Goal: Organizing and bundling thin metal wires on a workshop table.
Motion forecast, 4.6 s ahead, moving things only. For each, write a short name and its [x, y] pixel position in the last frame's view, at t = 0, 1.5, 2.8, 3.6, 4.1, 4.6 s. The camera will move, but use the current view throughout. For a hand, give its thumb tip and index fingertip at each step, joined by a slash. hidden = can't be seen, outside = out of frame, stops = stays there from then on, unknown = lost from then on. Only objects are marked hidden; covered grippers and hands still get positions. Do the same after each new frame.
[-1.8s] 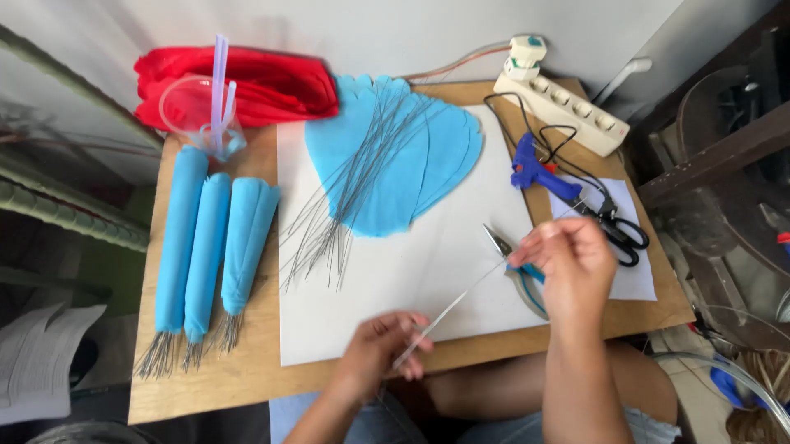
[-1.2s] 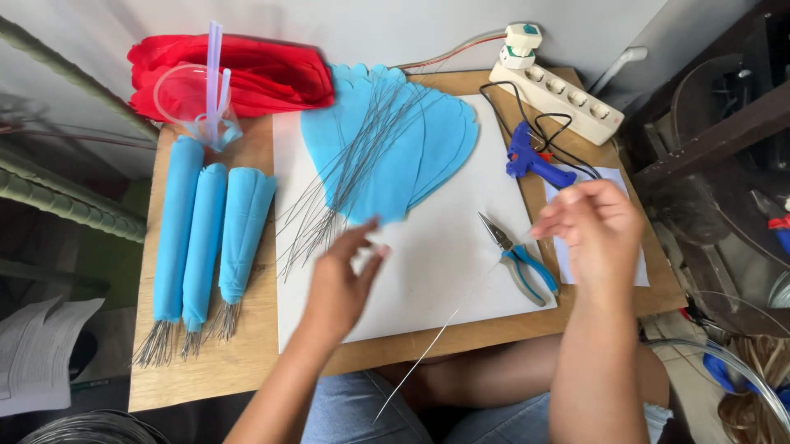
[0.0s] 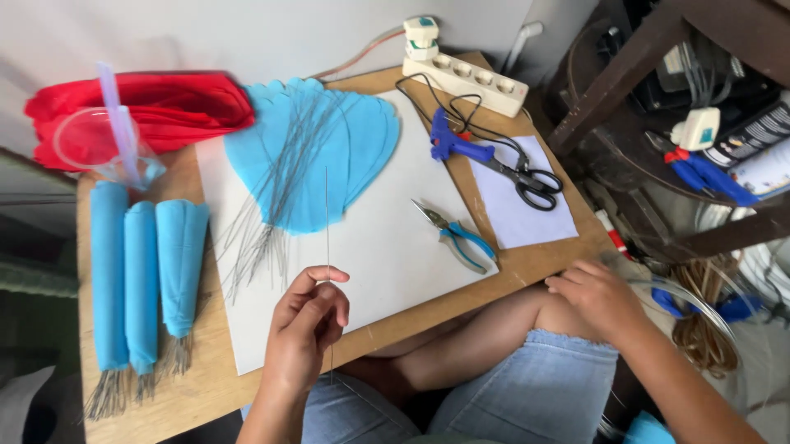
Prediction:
short thin metal wire: [328, 271] [347, 227] stops
long silver wire from a coil: hidden [372, 227] [382, 259] [372, 253] [366, 267] [378, 277]
left hand: [328, 290]/[346, 282] [368, 217]/[358, 203] [330, 229]/[332, 234] [324, 222]/[327, 224] [338, 214]/[341, 221] [360, 246]/[360, 237]
right hand: [558, 288]/[551, 283] [381, 234]/[375, 231] [436, 311]/[428, 300] [404, 293]/[394, 265] [397, 309]/[381, 286] [399, 301]/[384, 275]

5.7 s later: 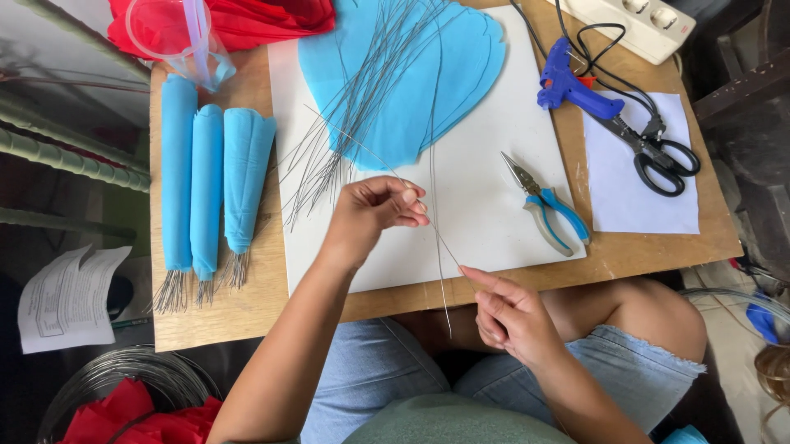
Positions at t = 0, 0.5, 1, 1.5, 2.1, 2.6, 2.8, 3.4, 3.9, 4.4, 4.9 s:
short thin metal wire: [432, 175] [432, 175] [432, 175] [432, 175] [432, 175] [432, 175] [432, 175] [432, 175] [441, 185] [454, 260] [364, 317]
long silver wire from a coil: [444, 244] [453, 239] [449, 241] [444, 227] [449, 227] [480, 209] [481, 206] [474, 218] [505, 208] [469, 263] [443, 270]
left hand: [417, 190]/[422, 196] [421, 198]/[426, 205] [438, 205]/[437, 216] [405, 158]/[415, 165] [396, 94]/[403, 102] [462, 136]/[468, 143] [463, 116]/[469, 124] [437, 129]/[433, 147] [424, 211]/[420, 214] [453, 228]/[452, 238] [411, 277]/[409, 292]
right hand: [484, 295]/[465, 268] [489, 291]/[471, 259] [474, 279]/[454, 246] [483, 285]/[463, 256] [494, 299]/[473, 268] [499, 274]/[490, 243] [503, 276]/[488, 248] [506, 294]/[492, 265] [541, 285]/[527, 262] [492, 307]/[480, 312] [484, 337]/[480, 337]

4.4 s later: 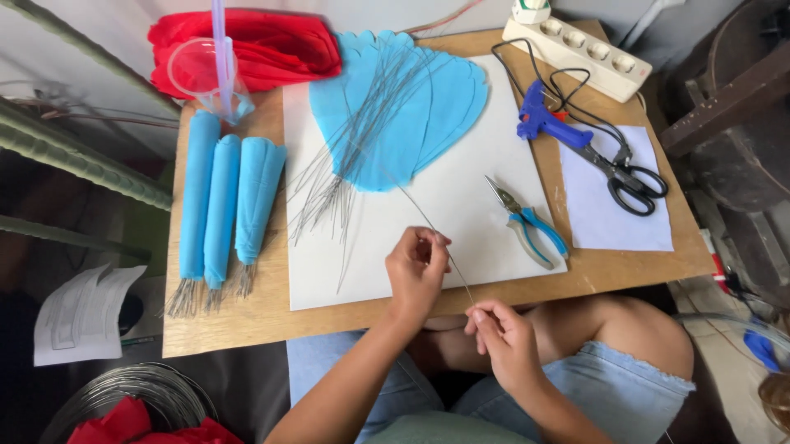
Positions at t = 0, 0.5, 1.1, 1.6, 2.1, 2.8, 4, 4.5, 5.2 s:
short thin metal wire: [426, 241] [356, 280] [379, 386] [348, 358] [356, 222] [376, 195] [377, 263] [357, 250] [349, 268]
long silver wire from a coil: [457, 271] [432, 277] [447, 377] [451, 391] [429, 293] [434, 275] [447, 256] [442, 260] [432, 280]
left hand: [439, 236]/[438, 245] [401, 279]/[399, 292] [415, 391]/[395, 325] [408, 374]/[425, 363] [394, 241]/[411, 238] [380, 211]/[389, 211] [428, 247]/[437, 245] [418, 238]/[423, 239] [418, 246]/[423, 245]
right hand: [478, 312]/[468, 317] [470, 339]/[467, 340] [483, 412]/[480, 407] [483, 414]/[483, 415] [450, 332]/[441, 323] [502, 351]/[490, 342] [382, 208]/[384, 211] stops

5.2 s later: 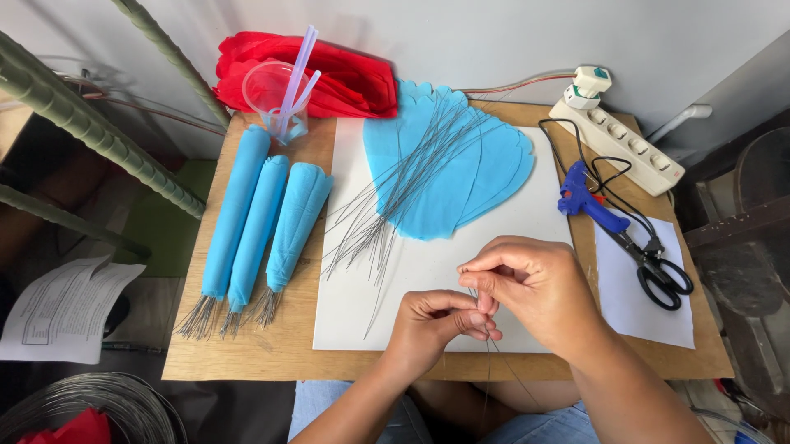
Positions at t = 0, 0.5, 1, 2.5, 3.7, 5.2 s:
short thin metal wire: [489, 364] [479, 358] [480, 359] [465, 355] [471, 309] [457, 287]
long silver wire from a coil: [506, 361] [504, 356] [500, 360] [491, 382] [494, 335] [497, 340]
left hand: [484, 318]/[488, 317] [475, 312]/[487, 311] [478, 308]/[486, 319] [461, 273]/[468, 269] [476, 297]/[474, 300] [486, 312]/[484, 314]
right hand: [464, 277]/[466, 280] [463, 283]/[470, 289] [465, 277]/[469, 286] [468, 316]/[463, 315] [489, 296]/[488, 289] [501, 317]/[498, 309]

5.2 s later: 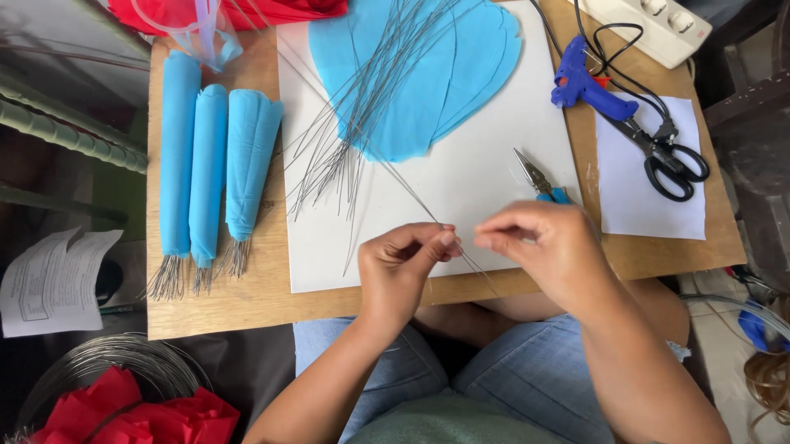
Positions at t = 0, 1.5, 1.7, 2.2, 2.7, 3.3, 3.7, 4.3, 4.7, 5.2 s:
short thin metal wire: [426, 212] [430, 348] [388, 332] [335, 356] [131, 415] [311, 387] [466, 339] [404, 325] [401, 323] [403, 314]
long silver wire from a coil: [475, 265] [497, 384] [490, 378] [494, 433] [320, 423] [436, 343] [496, 336] [524, 322] [524, 316] [538, 290]
blue and grey needle-nose pliers: [547, 192] [547, 192] [547, 192] [547, 192] [547, 192] [547, 192] [547, 192] [551, 198] [591, 185] [567, 348]
left hand: [461, 236]/[460, 239] [488, 357]/[477, 357] [465, 357]/[454, 359] [457, 411]/[450, 413] [294, 416]/[295, 415] [432, 349]/[431, 335] [483, 338]/[493, 344] [486, 334]/[491, 341] [488, 327]/[492, 336] [515, 299]/[523, 309]
right hand: [478, 239]/[474, 231] [466, 366]/[459, 362] [501, 386]/[498, 387] [507, 436]/[504, 443] [336, 427]/[336, 429] [461, 335]/[443, 347] [505, 337]/[503, 332] [541, 229]/[573, 228] [592, 209]/[606, 215] [576, 371]/[549, 360]

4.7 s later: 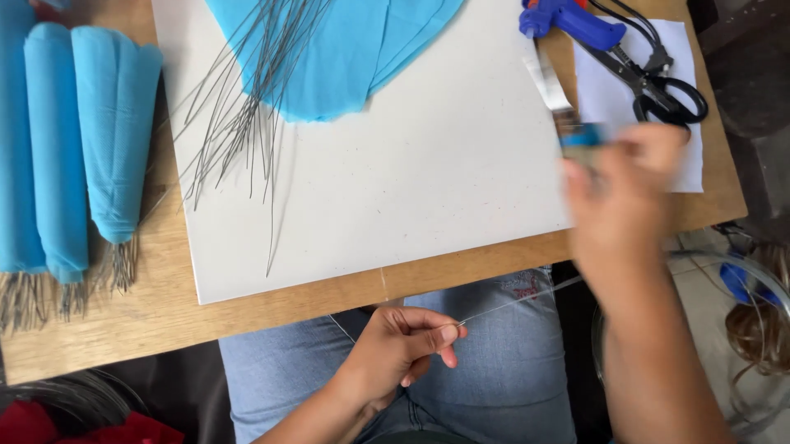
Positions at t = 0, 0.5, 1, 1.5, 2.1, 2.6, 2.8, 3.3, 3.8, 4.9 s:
short thin metal wire: [346, 331] [340, 327] [341, 378] [343, 433] [348, 431] [343, 430] [336, 432] [338, 418] [326, 413] hidden
long silver wire from a coil: [500, 307] [514, 279] [590, 349] [572, 391] [581, 397] [576, 392] [567, 391] [576, 347] [546, 325] [727, 113]
blue and grey needle-nose pliers: [575, 133] [553, 339] [554, 365] [561, 377] [562, 381] [554, 384] [534, 385] [508, 370] [486, 353] [582, 146]
left hand: [456, 325]/[462, 334] [486, 294]/[496, 304] [515, 362]/[517, 384] [524, 421]/[495, 434] [519, 407]/[483, 443] [523, 404]/[480, 443] [512, 399]/[477, 434] [470, 418]/[493, 395] [458, 361]/[468, 361] unknown
right hand: [579, 164]/[596, 171] [566, 370]/[532, 356] [560, 394]/[540, 380] [534, 382]/[526, 330] [542, 383]/[552, 335] [542, 395]/[527, 336] [515, 391]/[513, 352] [485, 378]/[513, 356] [452, 356]/[455, 343] [566, 172]/[592, 165]

